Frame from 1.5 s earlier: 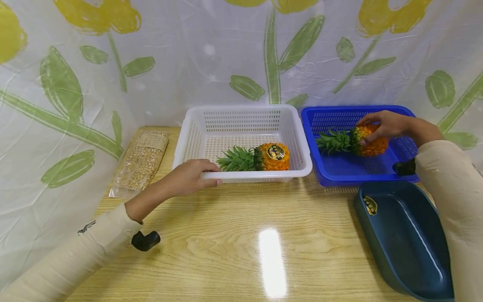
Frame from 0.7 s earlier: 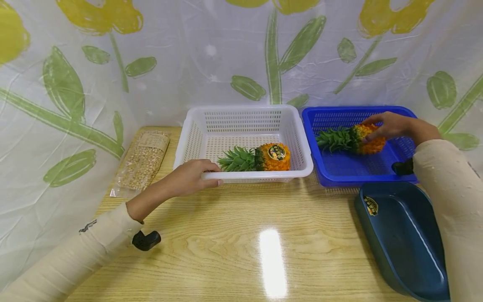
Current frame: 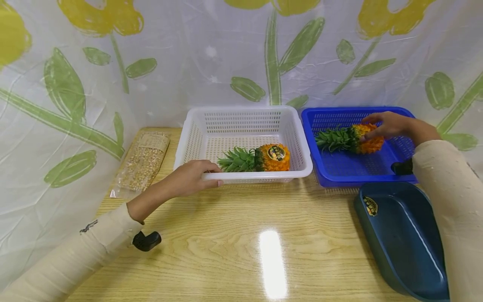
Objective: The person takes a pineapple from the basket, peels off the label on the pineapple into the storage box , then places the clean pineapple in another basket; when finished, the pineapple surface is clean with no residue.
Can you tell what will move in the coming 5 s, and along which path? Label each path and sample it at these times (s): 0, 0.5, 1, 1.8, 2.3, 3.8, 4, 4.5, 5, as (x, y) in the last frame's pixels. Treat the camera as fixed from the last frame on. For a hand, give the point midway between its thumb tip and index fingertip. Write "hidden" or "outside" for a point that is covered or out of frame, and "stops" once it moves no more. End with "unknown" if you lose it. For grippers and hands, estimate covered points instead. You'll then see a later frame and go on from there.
left hand: (218, 181) (218, 181) (218, 180) (204, 160) (190, 153) (186, 155) (186, 155) unknown
right hand: (352, 131) (356, 123) (350, 120) (329, 122) (310, 128) (271, 140) (268, 140) (259, 148) (257, 152)

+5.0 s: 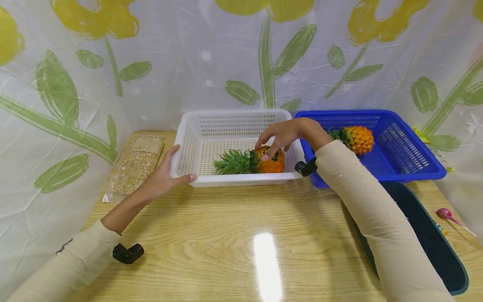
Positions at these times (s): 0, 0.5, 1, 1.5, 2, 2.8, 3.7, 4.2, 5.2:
small pineapple: (254, 161) (254, 161) (255, 161) (254, 162) (255, 162) (255, 158) (259, 146) (263, 143) (264, 162)
round black and yellow label: (271, 156) (271, 156) (271, 156) (271, 156) (271, 156) (267, 147) (276, 134) (282, 131) (288, 150)
right hand: (252, 154) (251, 154) (250, 158) (251, 158) (252, 158) (252, 154) (257, 142) (261, 139) (265, 156)

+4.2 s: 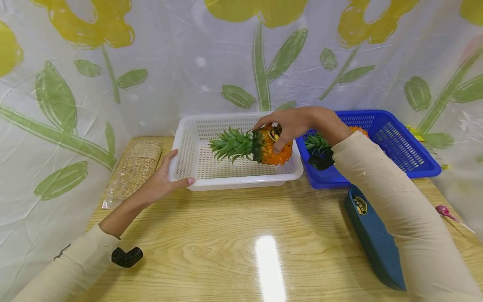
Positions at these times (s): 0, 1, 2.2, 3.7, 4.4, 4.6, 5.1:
small pineapple: (258, 145) (259, 163) (259, 205) (260, 222) stops
round black and yellow label: (275, 133) (281, 150) (284, 196) (279, 217) stops
right hand: (257, 141) (260, 157) (262, 200) (262, 217) stops

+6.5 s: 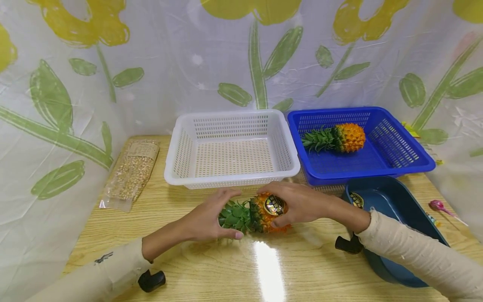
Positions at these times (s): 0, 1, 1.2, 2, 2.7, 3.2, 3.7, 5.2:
round black and yellow label: (275, 206) (275, 206) (274, 205) (274, 206) (274, 203) (278, 193) (292, 196) (359, 201)
right hand: (257, 207) (262, 198) (263, 200) (267, 201) (274, 200) (277, 195) (287, 190) (354, 195)

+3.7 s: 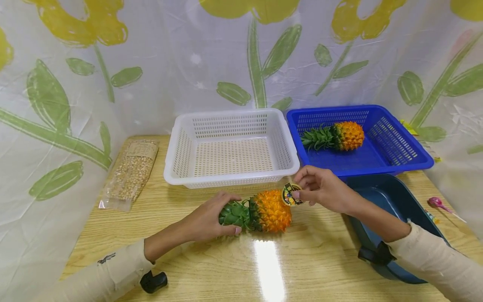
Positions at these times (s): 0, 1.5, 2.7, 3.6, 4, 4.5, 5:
round black and yellow label: (292, 195) (358, 199) (371, 221) stops
right hand: (287, 189) (353, 193) (366, 214) (356, 198) (331, 197) (301, 197) (279, 197)

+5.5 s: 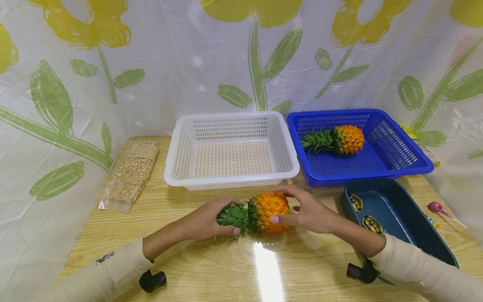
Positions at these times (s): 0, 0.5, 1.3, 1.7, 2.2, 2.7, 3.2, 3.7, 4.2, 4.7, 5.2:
small pineapple: (254, 214) (254, 214) (254, 214) (253, 214) (256, 217) (273, 218) (295, 208) (312, 194) (327, 171) (336, 155) (348, 145)
left hand: (235, 215) (235, 215) (235, 216) (235, 215) (234, 215) (227, 206) (214, 182) (209, 175) (209, 181) (208, 184) (208, 185)
right hand: (264, 202) (253, 204) (249, 210) (249, 211) (252, 212) (268, 214) (293, 203) (311, 189) (324, 166) (332, 153) (345, 141)

